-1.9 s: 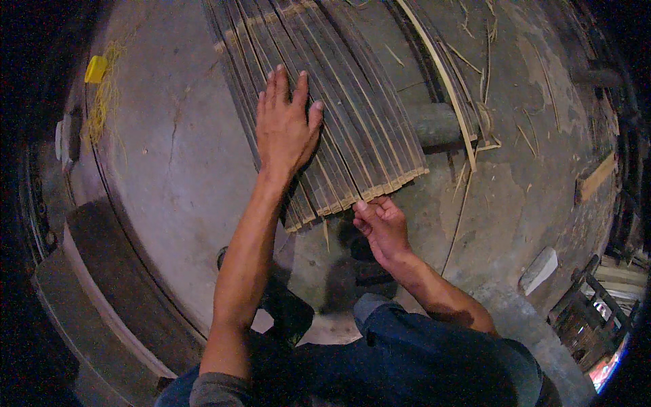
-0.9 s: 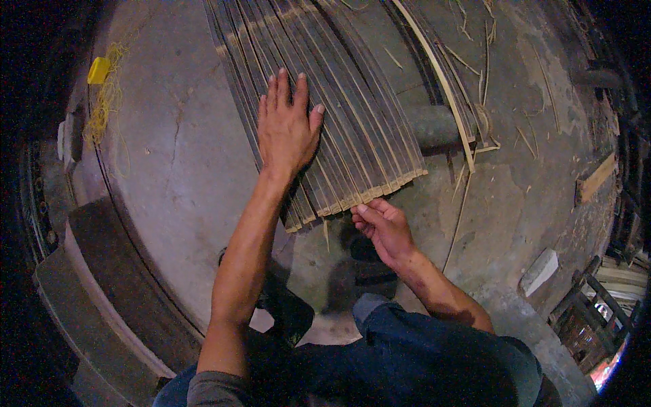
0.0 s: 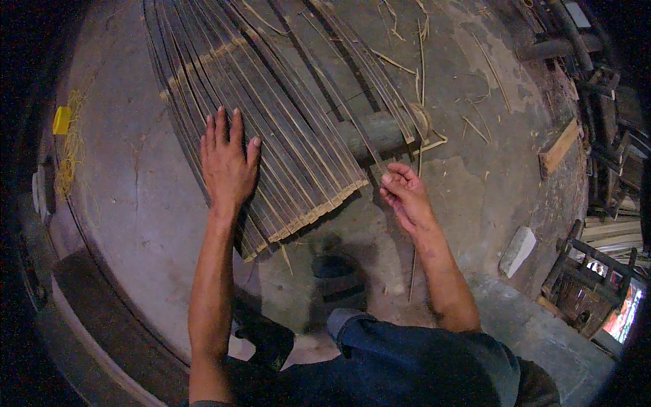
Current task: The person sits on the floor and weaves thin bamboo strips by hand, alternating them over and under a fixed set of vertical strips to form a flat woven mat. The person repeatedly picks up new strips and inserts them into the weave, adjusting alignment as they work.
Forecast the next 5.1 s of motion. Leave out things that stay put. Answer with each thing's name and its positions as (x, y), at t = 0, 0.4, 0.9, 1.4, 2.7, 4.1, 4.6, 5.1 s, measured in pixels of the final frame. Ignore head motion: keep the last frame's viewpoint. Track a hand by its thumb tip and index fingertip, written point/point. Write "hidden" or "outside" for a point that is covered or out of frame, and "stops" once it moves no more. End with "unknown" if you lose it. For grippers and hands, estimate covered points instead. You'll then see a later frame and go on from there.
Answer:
thin bamboo strip: (334, 86) (280, 116) (253, 135) (246, 137) hidden hidden hidden hidden
small bunch of bamboo strips: (374, 73) (374, 73) (374, 73) (374, 73) (355, 62) (329, 84) (329, 96) (326, 96)
left hand: (252, 138)/(235, 111) (258, 139)/(253, 111) (249, 140)/(239, 118) (249, 138)/(230, 114) (251, 141)/(240, 112) (299, 138)/(292, 103) (327, 144)/(327, 113) (328, 144)/(336, 118)
right hand: (386, 179)/(388, 169) (340, 219)/(340, 206) (316, 229)/(317, 220) (306, 223)/(306, 219) (412, 134)/(404, 128) (386, 170)/(381, 157) (383, 176)/(379, 172) (391, 167)/(386, 165)

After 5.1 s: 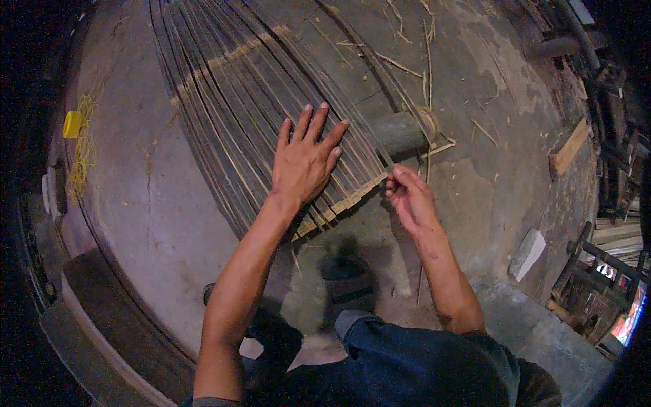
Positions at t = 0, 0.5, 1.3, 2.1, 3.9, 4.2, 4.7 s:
long bamboo strip with pale underside: (378, 63) (359, 75) (343, 81) (343, 87) (342, 88) (343, 89) (330, 37)
right hand: (401, 170)/(396, 168) (419, 166)/(412, 157) (405, 167)/(405, 154) (396, 175)/(394, 172) (401, 170)/(396, 169) (402, 171)/(397, 170) (388, 109)/(380, 91)

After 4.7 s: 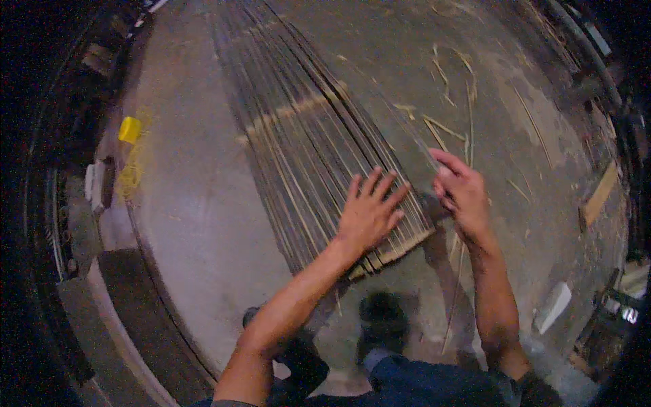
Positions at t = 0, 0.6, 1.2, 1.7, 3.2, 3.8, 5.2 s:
long bamboo strip with pale underside: (387, 102) (255, 126) (256, 207) (270, 213) (273, 210) (275, 211) (269, 211)
left hand: (400, 212)/(406, 185) (274, 182)/(293, 174) (256, 208)/(255, 199) (270, 200)/(264, 193) stops
right hand: (432, 172)/(427, 155) (327, 256)/(320, 233) (311, 299)/(310, 298) (312, 296)/(312, 296) (316, 289)/(319, 289) (317, 290)/(320, 293) (334, 278)/(332, 280)

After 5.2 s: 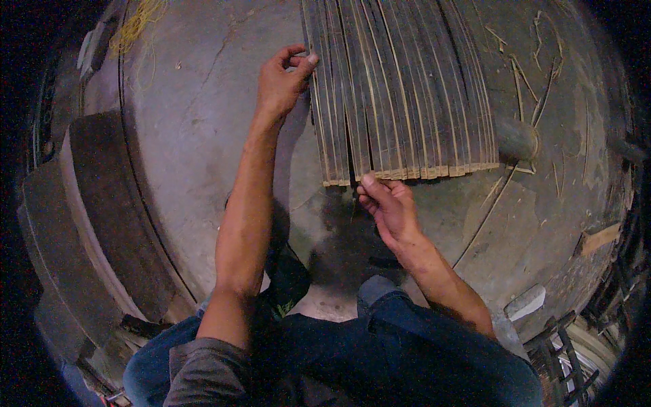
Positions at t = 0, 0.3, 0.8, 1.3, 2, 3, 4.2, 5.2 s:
long bamboo strip with pale underside: (309, 73) (309, 73) (314, 66) (312, 70) (312, 69) (226, 69) outside (210, 50)
left hand: (316, 59)/(307, 51) (315, 58)/(306, 50) (321, 57)/(314, 53) (320, 54)/(312, 51) (319, 57)/(312, 53) (231, 71)/(217, 61) (221, 85)/(207, 76) (331, 47)/(324, 46)
right hand: (369, 178)/(363, 180) (374, 176)/(368, 178) (359, 116)/(347, 83) (355, 119)/(328, 83) (354, 122)/(327, 82) unknown

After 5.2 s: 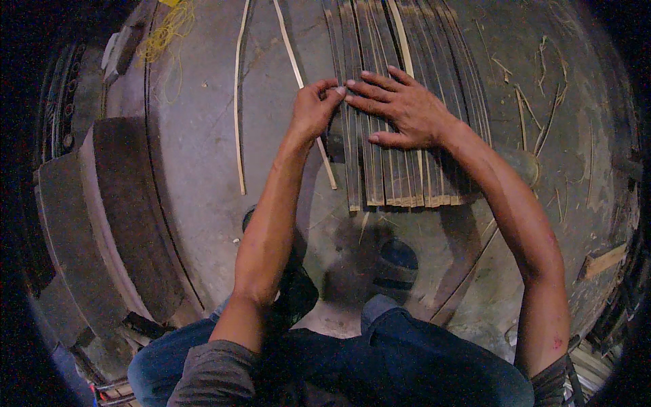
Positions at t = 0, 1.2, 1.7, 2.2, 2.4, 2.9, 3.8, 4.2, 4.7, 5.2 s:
dark bamboo strip: (340, 97) (227, 80) stops
dark bamboo strip: (348, 107) (348, 107) (352, 94) (287, 68) (291, 71) (281, 99) stops
dark bamboo strip: hidden hidden hidden hidden hidden hidden (350, 89) (350, 89) (350, 89) (317, 80)
left hand: (346, 88)/(340, 85) (309, 76)/(314, 78) (349, 71)/(351, 76) (298, 105)/(307, 110) (301, 121)/(303, 122) (275, 103)/(258, 89) (404, 146)/(403, 94) unknown
right hand: (374, 136)/(352, 96) (371, 141)/(348, 104) (372, 133)/(348, 95) (378, 163)/(361, 124) (375, 170)/(358, 131) (380, 146)/(374, 107) (415, 206)/(413, 205) (402, 232)/(399, 219) (375, 100)/(359, 69) (371, 98)/(351, 61)

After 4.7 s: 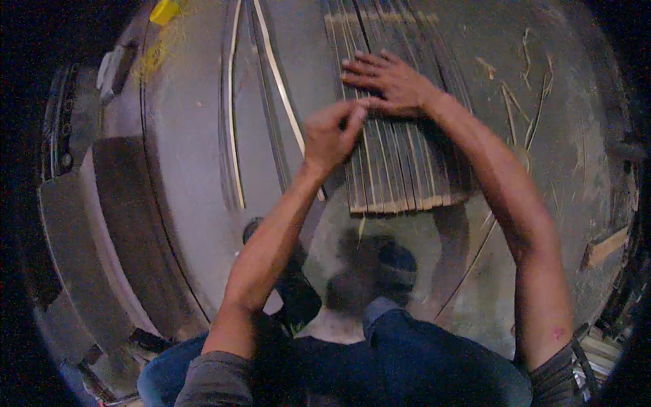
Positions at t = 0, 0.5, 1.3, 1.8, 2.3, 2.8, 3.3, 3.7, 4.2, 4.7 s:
dark bamboo strip: (337, 97) (305, 90) (238, 51) (228, 88) (206, 69) (206, 69) (206, 69) (206, 69) hidden hidden
dark bamboo strip: hidden hidden (335, 42) (335, 42) (322, 90) (280, 48) (279, 57) stops
dark bamboo strip: hidden hidden hidden hidden hidden (341, 45) (341, 45) (355, 93) (219, 56) (231, 89)
left hand: (360, 112)/(360, 106) (305, 82)/(308, 83) (243, 108)/(246, 106) (243, 123)/(236, 114) (314, 81)/(322, 85) (307, 119)/(313, 111) (281, 114)/(263, 101) (353, 96)/(349, 97) (230, 100)/(229, 97) (245, 117)/(232, 104)

